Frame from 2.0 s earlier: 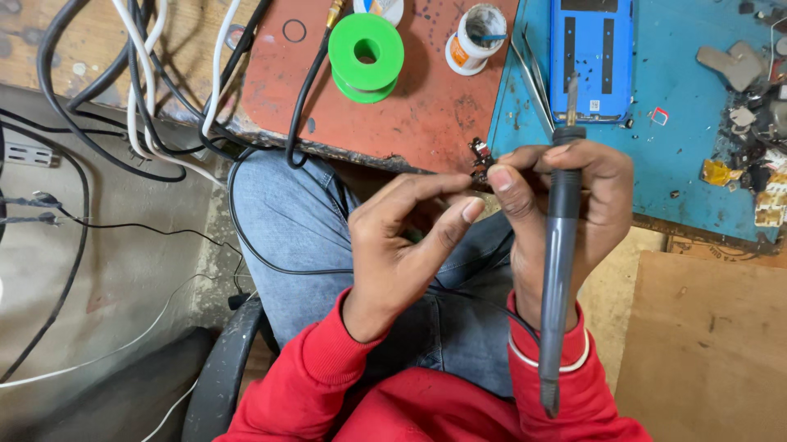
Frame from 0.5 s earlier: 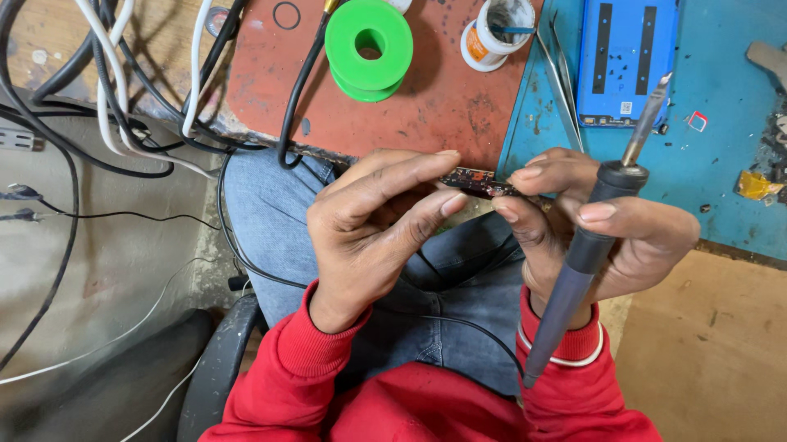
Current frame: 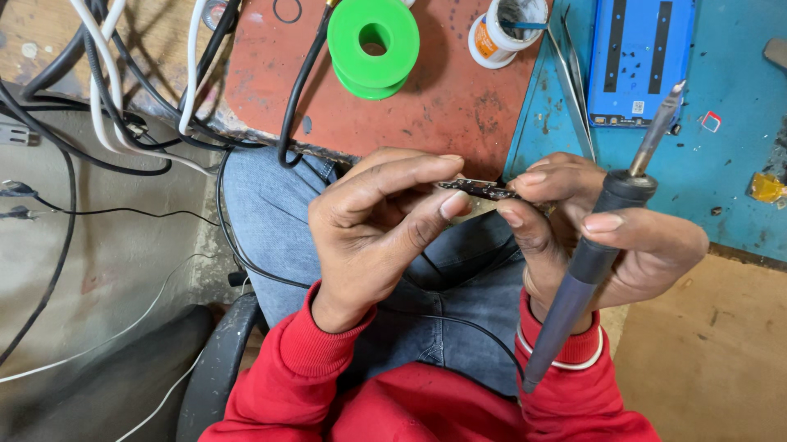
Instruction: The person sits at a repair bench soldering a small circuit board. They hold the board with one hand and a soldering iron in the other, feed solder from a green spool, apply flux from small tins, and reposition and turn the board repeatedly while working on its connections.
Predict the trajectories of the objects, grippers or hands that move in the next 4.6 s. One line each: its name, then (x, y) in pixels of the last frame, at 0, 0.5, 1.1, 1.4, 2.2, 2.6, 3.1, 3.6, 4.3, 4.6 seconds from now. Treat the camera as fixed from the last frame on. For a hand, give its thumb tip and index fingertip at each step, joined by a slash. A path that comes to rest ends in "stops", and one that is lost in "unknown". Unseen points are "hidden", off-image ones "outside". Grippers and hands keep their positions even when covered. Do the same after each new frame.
small black circuit board: (477, 189) (486, 202) (469, 196) (474, 195) (467, 207) (431, 189) (433, 174) (432, 171) (433, 119) (436, 118)
grey soldering iron: (594, 252) (591, 251) (581, 259) (570, 256) (616, 266) (616, 279) (658, 279) (646, 282) (513, 291) (527, 303)
left hand: (447, 205)/(444, 171) (469, 221)/(457, 192) (448, 209)/(445, 179) (456, 211)/(459, 179) (448, 207)/(455, 173) (408, 194)/(411, 160) (415, 187)/(408, 155) (412, 178)/(407, 147) (423, 115)/(419, 69) (429, 115)/(420, 72)
right hand: (513, 205)/(603, 206) (534, 188)/(626, 200) (512, 207)/(589, 202) (488, 201)/(567, 194) (557, 226)/(631, 209) (625, 273)/(626, 215) (644, 298)/(699, 256) (627, 267)/(683, 257) (483, 269)/(503, 248) (497, 283)/(526, 256)

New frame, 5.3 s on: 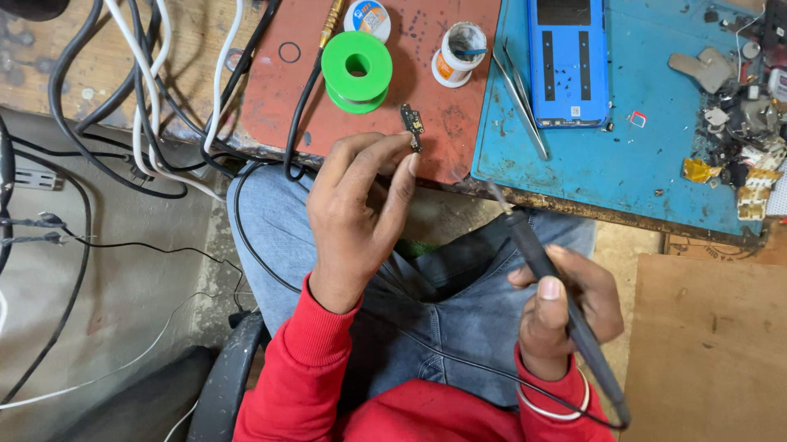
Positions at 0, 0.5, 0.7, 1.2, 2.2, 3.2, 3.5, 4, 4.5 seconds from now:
small black circuit board: (412, 126) (412, 127) (412, 127) (412, 127) (414, 134) (415, 158) (410, 175) (414, 164) (416, 168)
grey soldering iron: (552, 286) (573, 269) (582, 260) (521, 287) (627, 189) (572, 220) (503, 234) (561, 224) (550, 223)
left hand: (412, 159)/(404, 137) (427, 180)/(420, 160) (427, 181)/(419, 160) (507, 299)/(517, 278) (426, 166)/(409, 98) (426, 192)/(402, 170) (423, 214)/(398, 190) (428, 199)/(385, 184) (429, 207)/(383, 194)
right hand: (552, 275)/(553, 250) (574, 274)/(582, 234) (611, 278)/(590, 237) (490, 335)/(543, 311) (650, 212)/(661, 122) (542, 215)/(554, 173) (460, 227)/(494, 188) (578, 228)/(574, 157) (539, 227)/(554, 180)

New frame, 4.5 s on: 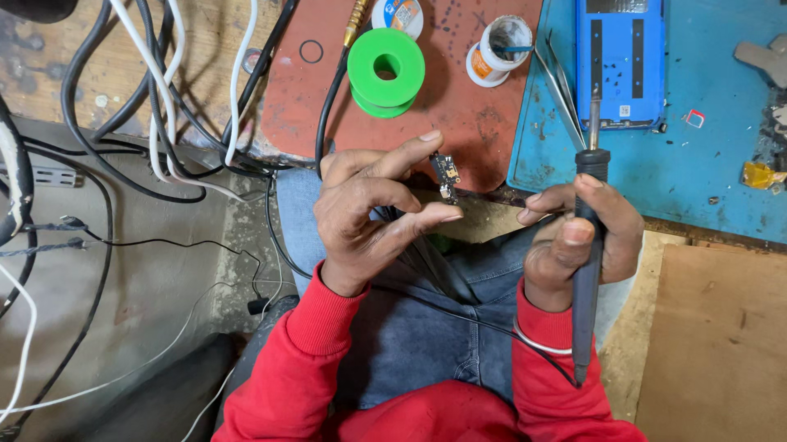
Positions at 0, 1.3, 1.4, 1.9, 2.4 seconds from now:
small black circuit board: (445, 176) (457, 162) stops
grey soldering iron: (588, 233) (590, 244) (584, 251) (565, 261) (594, 274)
left hand: (457, 215)/(409, 203) (459, 193)/(423, 193) stops
right hand: (576, 239)/(594, 186) (563, 223)/(572, 176) (558, 225)/(565, 174) (522, 214)/(549, 186) (494, 218)/(509, 197)

